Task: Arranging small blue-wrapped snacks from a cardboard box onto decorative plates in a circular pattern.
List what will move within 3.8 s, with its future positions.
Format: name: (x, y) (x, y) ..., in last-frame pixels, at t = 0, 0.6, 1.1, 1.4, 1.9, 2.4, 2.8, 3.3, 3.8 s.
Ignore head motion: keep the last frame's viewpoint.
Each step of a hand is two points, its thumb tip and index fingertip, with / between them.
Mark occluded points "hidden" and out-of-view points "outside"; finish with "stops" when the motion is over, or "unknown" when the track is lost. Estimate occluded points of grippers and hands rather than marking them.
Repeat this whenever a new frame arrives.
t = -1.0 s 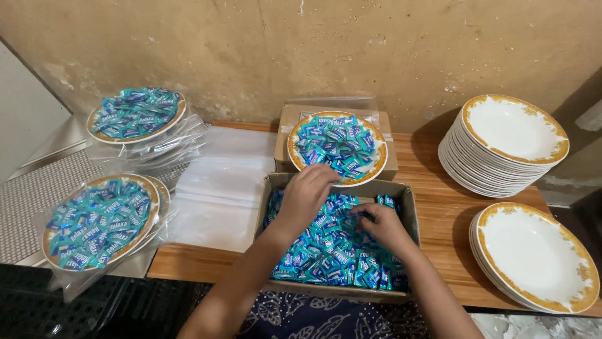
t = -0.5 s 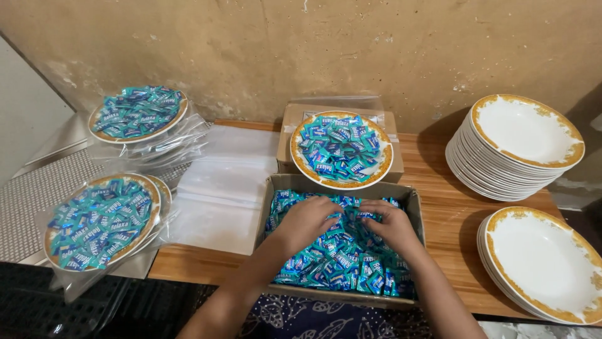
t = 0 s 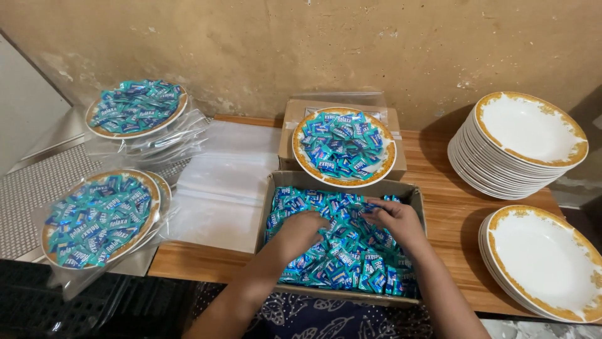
blue-wrapped candy: (371, 208) (396, 189) (361, 169) (364, 171) (364, 171) (364, 171) (364, 171) hidden hidden
blue-wrapped candy: hidden (325, 211) (323, 214) (322, 207) (321, 209) (323, 208) (326, 207) (362, 171) (358, 166)
blue-wrapped candy: hidden hidden hidden hidden hidden (353, 218) (354, 254) (348, 247) (347, 244)
left hand: (319, 239)/(327, 229) (324, 216)/(328, 208) (323, 218)/(326, 209) (318, 215)/(325, 202) (316, 216)/(322, 205) (317, 215)/(323, 203) (320, 215)/(328, 201) (356, 176)/(364, 163) (379, 189)/(364, 172)
right hand: (377, 209)/(367, 199) (400, 190)/(396, 177) (359, 176)/(360, 159) (368, 194)/(368, 192) (349, 250)/(341, 231) (358, 227)/(350, 211) (357, 259)/(353, 257) (354, 253)/(350, 247) (353, 250)/(349, 244)

